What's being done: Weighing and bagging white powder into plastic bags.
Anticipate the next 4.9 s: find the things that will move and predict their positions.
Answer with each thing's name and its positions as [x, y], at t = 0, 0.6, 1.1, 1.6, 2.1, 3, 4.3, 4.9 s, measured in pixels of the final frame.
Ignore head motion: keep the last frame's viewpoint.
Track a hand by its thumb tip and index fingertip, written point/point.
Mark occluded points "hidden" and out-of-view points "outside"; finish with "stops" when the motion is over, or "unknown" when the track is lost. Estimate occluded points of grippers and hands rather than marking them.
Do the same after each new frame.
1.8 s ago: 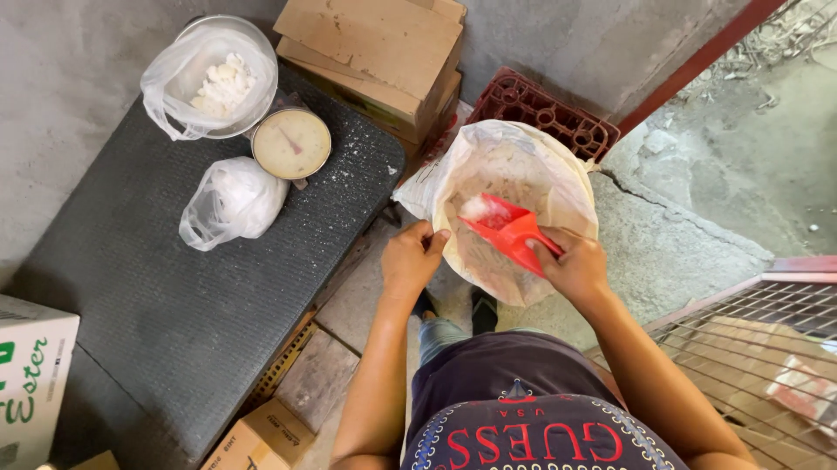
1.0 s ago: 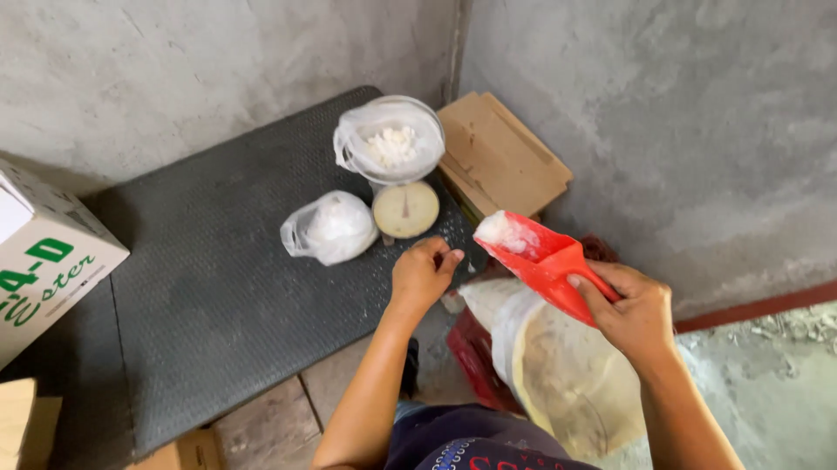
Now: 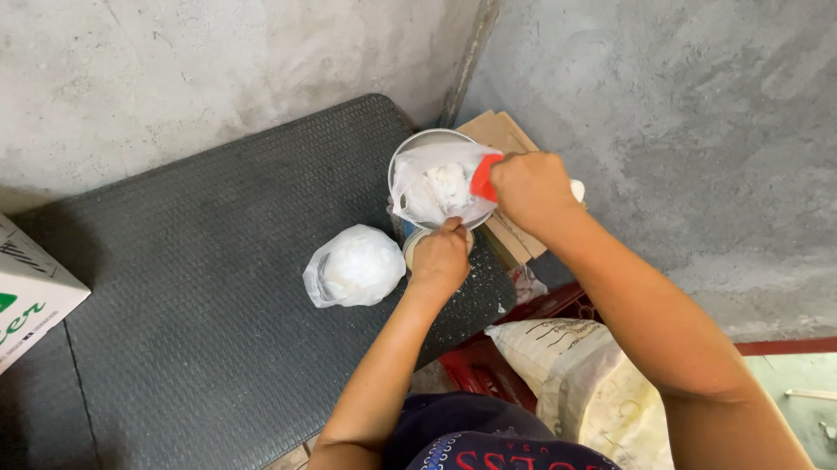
red plastic scoop: [485, 179] [590, 266] [704, 429] [626, 439] [631, 420] [596, 390] [670, 362] [520, 179]
large white woven sack: [595, 392] [595, 392] [595, 392] [599, 397] [606, 396] [603, 395] [606, 413] [606, 413]
left hand: [456, 250]/[460, 237] [545, 304]/[543, 293] [618, 382]/[601, 375] [607, 399]/[585, 396] [621, 392]/[596, 396] [618, 398]/[602, 395] [581, 307]/[565, 310] [453, 223]/[456, 200]
right hand: [509, 185]/[513, 183] [622, 276]/[620, 272] [747, 453]/[747, 451] [641, 455]/[645, 457] [648, 441]/[647, 435] [603, 408]/[608, 409] [709, 393]/[715, 373] [536, 189]/[538, 178]

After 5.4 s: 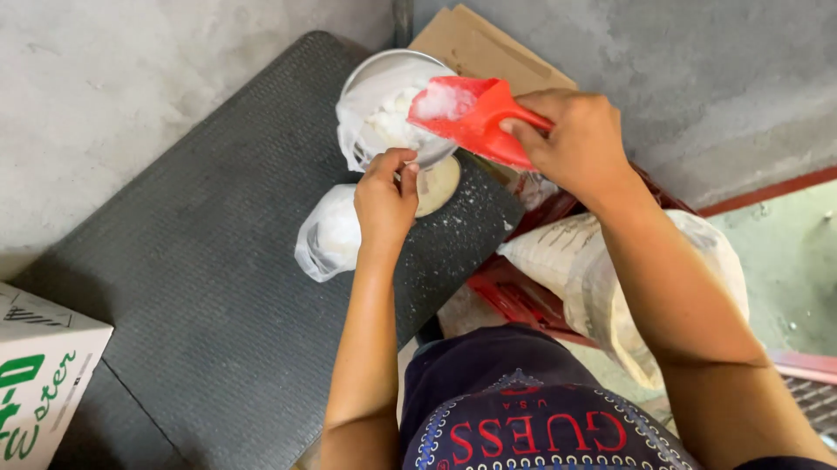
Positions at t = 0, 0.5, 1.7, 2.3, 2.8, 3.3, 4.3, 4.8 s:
red plastic scoop: [477, 119] [704, 228] [614, 282] [682, 302] [698, 255] [484, 135] [412, 97] [618, 176]
clear plastic bag of white powder: [387, 120] [387, 120] [387, 120] [387, 120] [387, 120] [387, 120] [371, 108] [414, 108]
large white woven sack: [628, 294] [628, 294] [615, 277] [611, 271] [607, 282] stops
left hand: [412, 168]/[410, 159] [553, 218]/[550, 216] [616, 277]/[599, 282] [609, 269]/[584, 283] [577, 234]/[560, 239] [360, 175]/[372, 144] [351, 149]/[357, 146] [555, 235]/[545, 234]
right hand: [507, 129]/[514, 109] [761, 254]/[766, 241] [627, 289]/[628, 289] [715, 321]/[716, 308] [750, 262]/[753, 242] [513, 126]/[520, 108] [428, 92]/[440, 84] [661, 176]/[662, 166]

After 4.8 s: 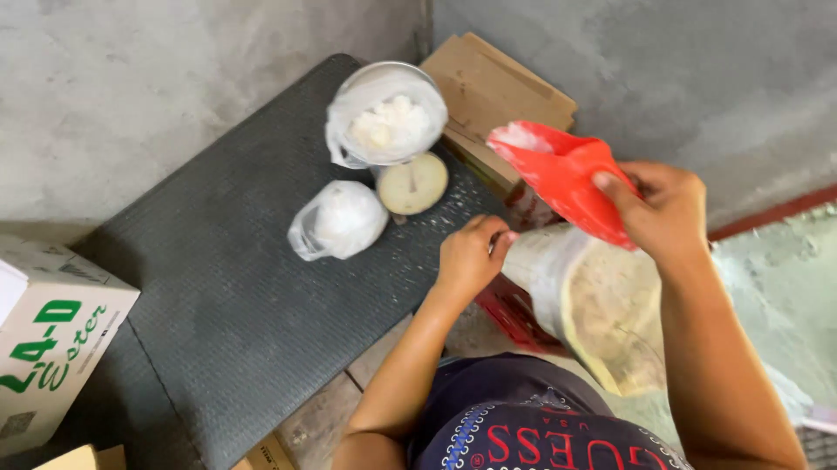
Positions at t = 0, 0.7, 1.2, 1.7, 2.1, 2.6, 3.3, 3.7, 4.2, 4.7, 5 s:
red plastic scoop: [565, 178] [627, 352] [620, 318] [629, 295] [617, 291] [596, 274] [622, 294] [647, 295] [487, 181] [379, 101] [344, 116]
large white woven sack: [602, 307] [588, 265] [574, 263] [570, 277] [585, 285] [587, 289] [588, 279] [588, 294] stops
left hand: [510, 234]/[502, 232] [561, 288]/[541, 297] [553, 242]/[536, 247] [538, 262]/[514, 266] [550, 272]/[530, 276] [560, 272]/[542, 273] [560, 278]/[539, 281] [548, 258]/[530, 265] [377, 205]/[371, 207] [355, 174]/[358, 166] [365, 175]/[367, 163]
right hand: [602, 177]/[606, 169] [645, 345]/[644, 345] [640, 321]/[644, 319] [653, 310]/[655, 305] [630, 308]/[637, 311] [602, 290]/[611, 290] [646, 314]/[653, 304] [691, 312]/[694, 293] [524, 181]/[528, 164] [391, 97]/[390, 79] [351, 100]/[358, 100]

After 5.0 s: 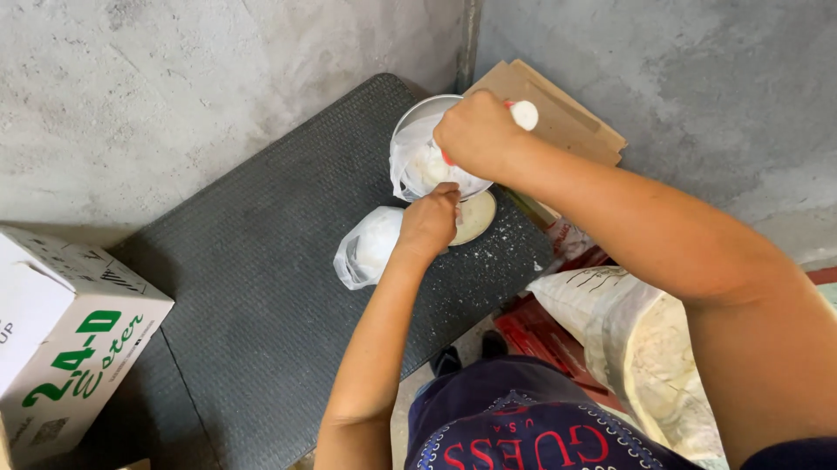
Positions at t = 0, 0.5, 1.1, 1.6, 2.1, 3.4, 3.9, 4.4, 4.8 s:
red plastic scoop: [449, 155] [489, 141] [639, 247] [780, 407] [708, 385] [692, 357] [778, 393] [665, 301] [519, 188]
large white woven sack: [641, 352] [641, 352] [641, 352] [641, 352] [646, 335] [657, 336] [655, 349] stops
left hand: [453, 212]/[455, 201] [457, 219]/[459, 197] [561, 283]/[561, 274] [654, 348]/[635, 347] [640, 363]/[621, 364] [655, 357]/[634, 356] [705, 353]/[679, 355] [556, 282]/[540, 288] [443, 225]/[442, 208]
right hand: [459, 140]/[466, 141] [514, 144]/[518, 129] [684, 263]/[687, 254] [832, 437]/[830, 428] [722, 403]/[728, 403] [714, 378]/[719, 368] [825, 422]/[829, 403] [715, 313]/[716, 291] [545, 188]/[551, 172]

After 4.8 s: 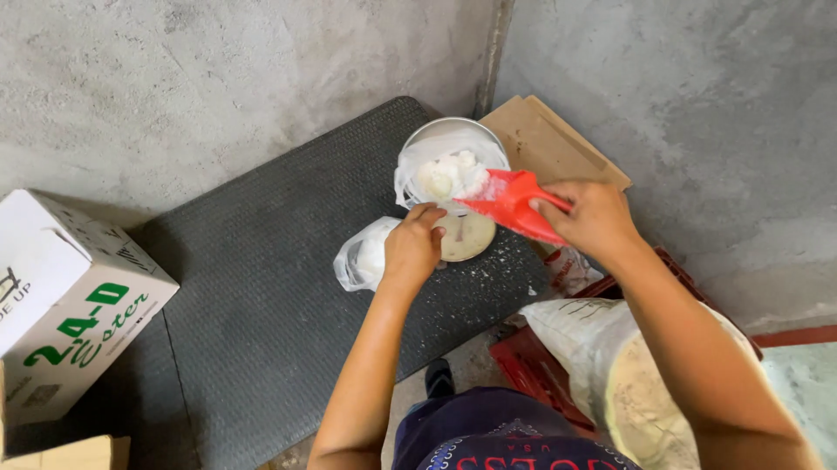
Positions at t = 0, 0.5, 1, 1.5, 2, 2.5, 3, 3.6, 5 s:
red plastic scoop: [513, 202] [471, 162] [484, 159] [567, 231] [715, 391] [649, 413] [632, 390] [629, 380] [523, 178]
large white woven sack: [634, 385] [634, 385] [634, 385] [634, 385] [634, 385] [645, 373] [646, 374] [651, 379] [645, 389]
left hand: [440, 230]/[441, 213] [428, 215]/[436, 204] [423, 209]/[433, 202] [528, 286]/[527, 285] [626, 363]/[602, 358] [628, 387]/[608, 385] [626, 376]/[606, 374] [633, 378]/[612, 375] [454, 219]/[455, 214]
right hand: [536, 205]/[544, 192] [471, 164]/[477, 153] [495, 164]/[499, 158] [597, 243]/[607, 232] [810, 452]/[815, 439] [702, 452]/[710, 454] [673, 416]/[678, 411] [671, 405]/[677, 397] [557, 182]/[566, 164]

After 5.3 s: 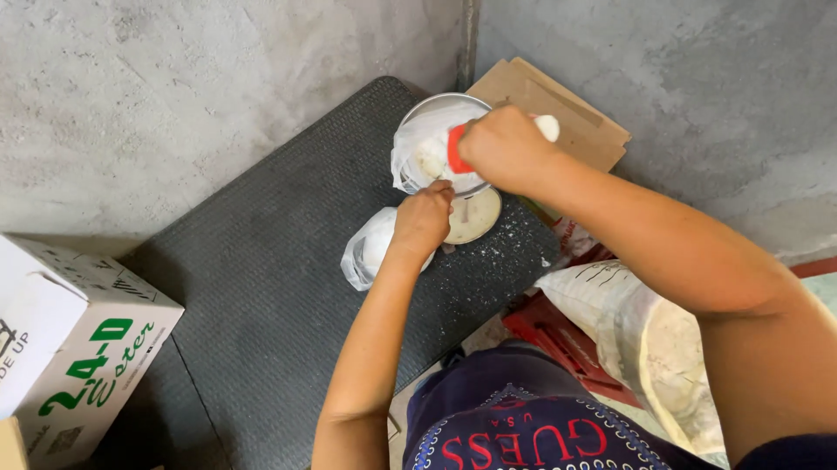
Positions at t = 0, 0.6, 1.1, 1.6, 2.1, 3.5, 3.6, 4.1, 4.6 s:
red plastic scoop: [459, 148] [534, 171] [703, 318] [662, 347] [647, 357] [647, 357] [647, 357] hidden hidden
clear plastic bag of white powder: [429, 150] [429, 150] [429, 150] [429, 150] [429, 150] [458, 159] [458, 156] [450, 144] [441, 160]
large white woven sack: [647, 350] [647, 350] [647, 350] [694, 337] [650, 315] stops
left hand: [447, 209]/[450, 197] [486, 235]/[490, 211] [656, 359]/[659, 331] [656, 379]/[652, 347] [480, 269]/[466, 238] [479, 137]/[474, 122] [468, 134]/[467, 128] [440, 107]/[450, 93] [438, 121]/[437, 114]
right hand: [486, 151]/[491, 150] [572, 184]/[580, 167] [778, 361]/[780, 348] [720, 385]/[723, 368] [597, 253]/[601, 227] [438, 83]/[420, 74] [482, 55]/[468, 42] [462, 194]/[454, 190] [477, 100]/[467, 90]

